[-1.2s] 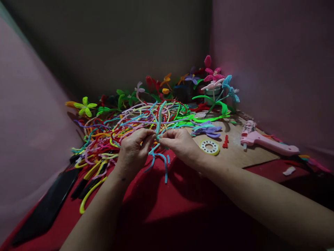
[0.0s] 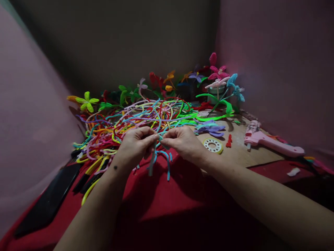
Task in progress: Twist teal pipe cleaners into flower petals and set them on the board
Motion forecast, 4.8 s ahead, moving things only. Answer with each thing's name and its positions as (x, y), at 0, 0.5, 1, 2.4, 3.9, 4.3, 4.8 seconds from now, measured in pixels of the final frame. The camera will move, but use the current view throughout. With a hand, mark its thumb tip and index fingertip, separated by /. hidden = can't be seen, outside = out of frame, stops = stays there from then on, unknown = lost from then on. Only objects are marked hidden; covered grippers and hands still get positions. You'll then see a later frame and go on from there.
teal pipe cleaner: (159, 139) (161, 137) (162, 138) (159, 140) (163, 135) (166, 136) (170, 131)
left hand: (161, 137)/(159, 142) (162, 134)/(160, 136) (162, 133)/(162, 138) (160, 133)/(158, 140) (167, 138)/(163, 144) (172, 142)/(165, 150) (167, 140)/(171, 136)
right hand: (161, 141)/(163, 146) (160, 140)/(163, 150) (161, 143)/(163, 151) (158, 140)/(160, 147) (161, 131)/(166, 136) (163, 130)/(170, 133) (168, 127)/(175, 130)

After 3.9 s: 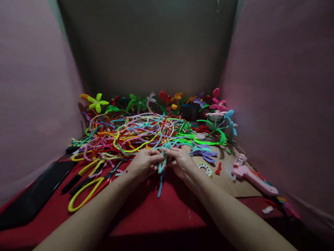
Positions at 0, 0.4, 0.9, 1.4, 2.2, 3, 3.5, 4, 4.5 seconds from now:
teal pipe cleaner: (163, 153) (166, 155) (170, 150) (168, 150) (166, 150) (167, 150) (167, 147) (168, 148) (165, 150)
left hand: (166, 156)/(161, 160) (170, 162)/(163, 168) (167, 159)/(170, 155) (165, 155)/(169, 156) (162, 159)/(163, 161) (163, 161)/(164, 164) (164, 161)/(169, 157) (167, 157)/(164, 154) (168, 159)/(166, 159)
right hand: (163, 150)/(166, 154) (165, 149)/(170, 152) (170, 146)/(175, 151) (168, 148)/(172, 152) (165, 154)/(169, 160) (164, 153)/(168, 158) (167, 156)/(167, 160) (169, 148)/(167, 152) (164, 153)/(165, 159)

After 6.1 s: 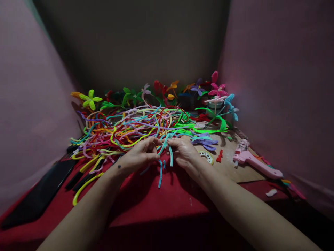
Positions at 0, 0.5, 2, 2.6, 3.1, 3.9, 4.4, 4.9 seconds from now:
left hand: (161, 156)/(163, 145) (165, 148)/(166, 145) (163, 146)/(160, 146) (163, 146)/(159, 148) (166, 147)/(163, 145) (166, 147)/(166, 149) (166, 151)/(167, 152) (160, 148)/(160, 148)
right hand: (166, 141)/(169, 142) (164, 141)/(167, 143) (162, 144)/(163, 146) (163, 141)/(165, 138) (163, 141)/(167, 143) (164, 138)/(163, 142) stops

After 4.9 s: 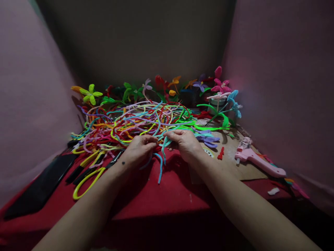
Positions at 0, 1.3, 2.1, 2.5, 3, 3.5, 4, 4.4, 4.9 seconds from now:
teal pipe cleaner: (166, 141) (164, 141) (163, 135) (157, 143) (157, 146) (165, 138) (165, 136) stops
left hand: (160, 144)/(160, 144) (165, 147)/(161, 153) (160, 139)/(156, 139) (159, 139)/(157, 142) (158, 140)/(156, 144) (163, 147)/(161, 148) (158, 143)/(159, 145) (153, 139)/(154, 141) (169, 146)/(168, 147)
right hand: (165, 133)/(165, 136) (163, 137)/(167, 141) (161, 136)/(162, 145) (152, 148)/(153, 155) (153, 151)/(156, 157) (161, 138)/(161, 142) (162, 140)/(167, 148) (164, 138)/(166, 141) (161, 141)/(163, 141)

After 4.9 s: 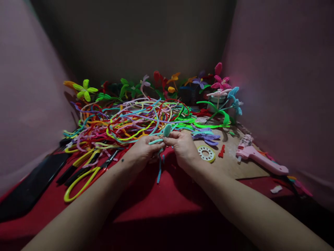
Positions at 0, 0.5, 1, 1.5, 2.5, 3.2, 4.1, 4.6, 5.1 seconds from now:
teal pipe cleaner: (166, 132) (163, 133) (159, 134) (161, 134) (158, 132) (159, 134) (156, 140) (157, 142) (165, 134)
left hand: (168, 144)/(167, 145) (160, 136)/(157, 138) (160, 138)/(157, 143) (163, 139)/(158, 143) (162, 138)/(158, 140) (159, 136)/(158, 137) (160, 139)/(158, 142) (160, 136)/(159, 138) (162, 148)/(159, 152)
right hand: (160, 138)/(162, 138) (160, 139)/(166, 146) (162, 139)/(164, 142) (163, 140)/(166, 145) (161, 141)/(161, 143) (155, 141)/(160, 147) (155, 149)/(160, 153) (156, 148)/(162, 151) (162, 138)/(169, 144)

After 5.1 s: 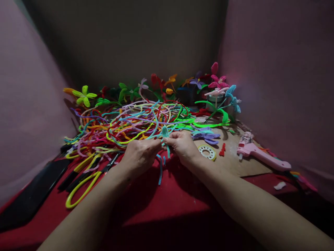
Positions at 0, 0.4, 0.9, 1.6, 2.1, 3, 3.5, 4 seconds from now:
teal pipe cleaner: (165, 135) (169, 128) (167, 129) (164, 134) stops
left hand: (162, 149)/(160, 153) (149, 133)/(148, 140) (165, 140)/(166, 145) (163, 140)/(159, 145) (163, 141)/(159, 147) (162, 142)/(159, 141) (160, 138)/(161, 140) (161, 145)/(159, 148)
right hand: (162, 139)/(169, 145) (166, 132)/(170, 138) (164, 135)/(166, 136) (165, 136)/(168, 138) (165, 138)/(167, 143) (163, 140)/(166, 145) (165, 138)/(166, 143) (163, 140)/(165, 146)

